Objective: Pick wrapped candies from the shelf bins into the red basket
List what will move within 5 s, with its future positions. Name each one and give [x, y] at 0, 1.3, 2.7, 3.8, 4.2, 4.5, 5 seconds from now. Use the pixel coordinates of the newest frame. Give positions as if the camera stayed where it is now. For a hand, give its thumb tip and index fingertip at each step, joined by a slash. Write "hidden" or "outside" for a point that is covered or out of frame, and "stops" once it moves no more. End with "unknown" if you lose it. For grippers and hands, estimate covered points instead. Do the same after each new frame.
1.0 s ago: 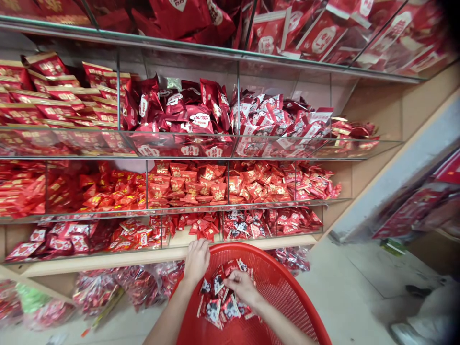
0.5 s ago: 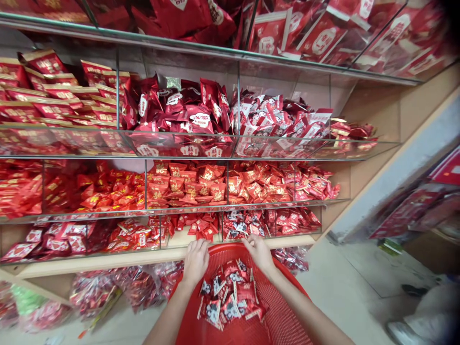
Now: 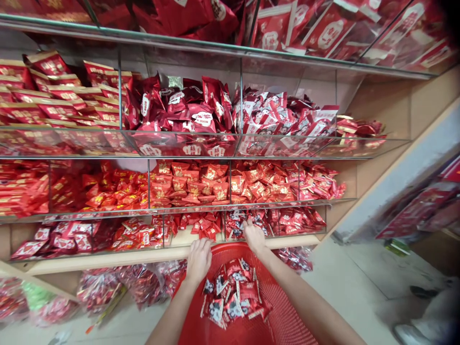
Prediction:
red and white wrapped candy: [246, 226] [245, 283] [245, 279] hidden hidden hidden hidden
red and white wrapped candy: hidden hidden [255, 227] [232, 264] [228, 267] hidden hidden
right hand: [248, 230]/[244, 227] [246, 277]/[254, 278] [257, 229]/[258, 224] [238, 253]/[242, 257] [233, 257]/[237, 261] [243, 240]/[247, 249] [270, 226]/[270, 228]

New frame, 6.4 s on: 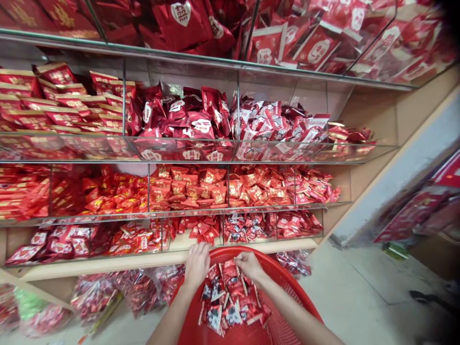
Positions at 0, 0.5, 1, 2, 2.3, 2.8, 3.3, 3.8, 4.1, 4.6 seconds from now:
red and white wrapped candy: hidden hidden [259, 221] [245, 261] [242, 277] [238, 279] hidden hidden hidden hidden
red and white wrapped candy: hidden hidden hidden hidden hidden hidden [257, 224] [261, 231] [261, 239] [250, 266]
right hand: [234, 259]/[238, 264] [251, 225]/[254, 227] [257, 217]/[255, 219] [253, 259]/[259, 266] [246, 274]/[254, 276] [254, 235]/[259, 245] [255, 224]/[259, 233] [264, 226]/[261, 231] [267, 235]/[264, 238] [260, 270]/[262, 275]

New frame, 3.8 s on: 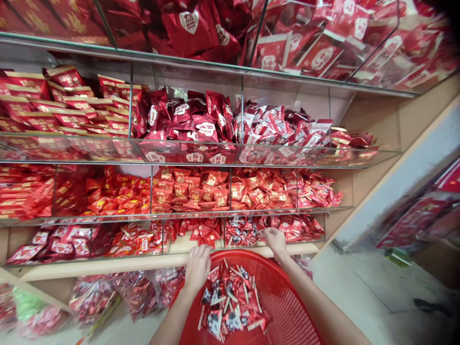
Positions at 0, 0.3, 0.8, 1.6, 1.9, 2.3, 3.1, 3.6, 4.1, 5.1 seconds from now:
red and white wrapped candy: [262, 234] [262, 242] [250, 270] [243, 282] [242, 284] hidden hidden hidden hidden hidden
red and white wrapped candy: hidden hidden hidden hidden hidden hidden [254, 237] [261, 248] [234, 265] [233, 272]
left hand: [207, 257]/[215, 249] [207, 256]/[215, 248] [208, 256]/[215, 249] [208, 256]/[215, 249] [208, 256]/[215, 249] [207, 256]/[214, 249] [207, 257]/[214, 250] [207, 256]/[214, 248] [224, 260]/[227, 262] [227, 261]/[226, 269]
right hand: [265, 229]/[262, 234] [268, 239]/[265, 242] [261, 274]/[263, 279] [250, 283]/[252, 291] [247, 281]/[251, 293] [256, 243]/[260, 251] [254, 230]/[255, 233] [262, 248]/[262, 256] [242, 269]/[243, 282] [240, 274]/[243, 288]

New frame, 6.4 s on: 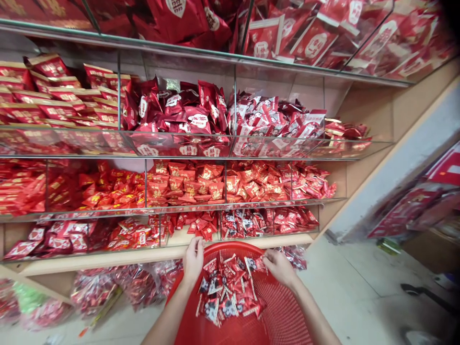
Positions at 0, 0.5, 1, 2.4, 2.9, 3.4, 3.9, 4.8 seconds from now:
red and white wrapped candy: [255, 265] [264, 290] hidden [260, 279] hidden hidden hidden hidden
left hand: [202, 242]/[203, 240] [202, 242]/[203, 239] [206, 246]/[209, 244] [208, 254]/[205, 251] [206, 253]/[204, 247] [206, 252]/[205, 246] [205, 253]/[205, 246] [203, 256]/[203, 246]
right hand: [264, 257]/[267, 264] [270, 275]/[267, 276] unknown

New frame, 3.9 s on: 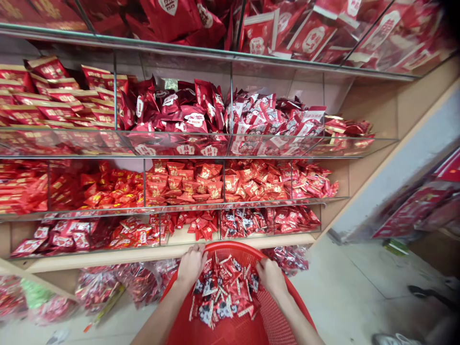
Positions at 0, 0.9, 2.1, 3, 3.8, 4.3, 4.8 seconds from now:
red and white wrapped candy: hidden hidden hidden [247, 224] [242, 255] [241, 260] [242, 262]
right hand: [259, 262]/[259, 269] [255, 230]/[244, 214] [244, 243]/[248, 238] [243, 226]/[249, 211] [240, 263]/[238, 246] [239, 262]/[236, 254] [253, 233]/[251, 231]

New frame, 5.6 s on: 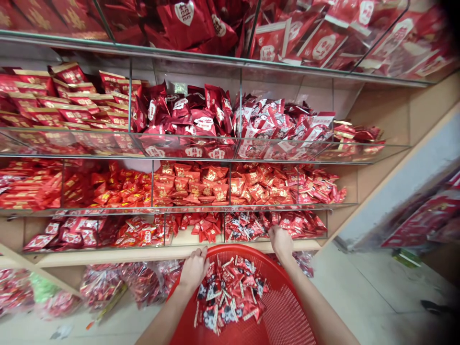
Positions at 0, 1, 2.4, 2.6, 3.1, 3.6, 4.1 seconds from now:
red and white wrapped candy: [272, 231] [229, 264] [226, 260] hidden hidden hidden hidden
left hand: [206, 258]/[207, 247] [219, 258]/[222, 260] [205, 251]/[208, 245] [207, 252]/[209, 245] [205, 255]/[207, 251] [205, 256]/[203, 256] [205, 256]/[203, 256]
right hand: [272, 229]/[272, 233] [240, 260]/[240, 267] [251, 251]/[247, 253] [245, 250]/[241, 253] [240, 245]/[236, 251] [236, 251]/[232, 251] [235, 252]/[233, 255]

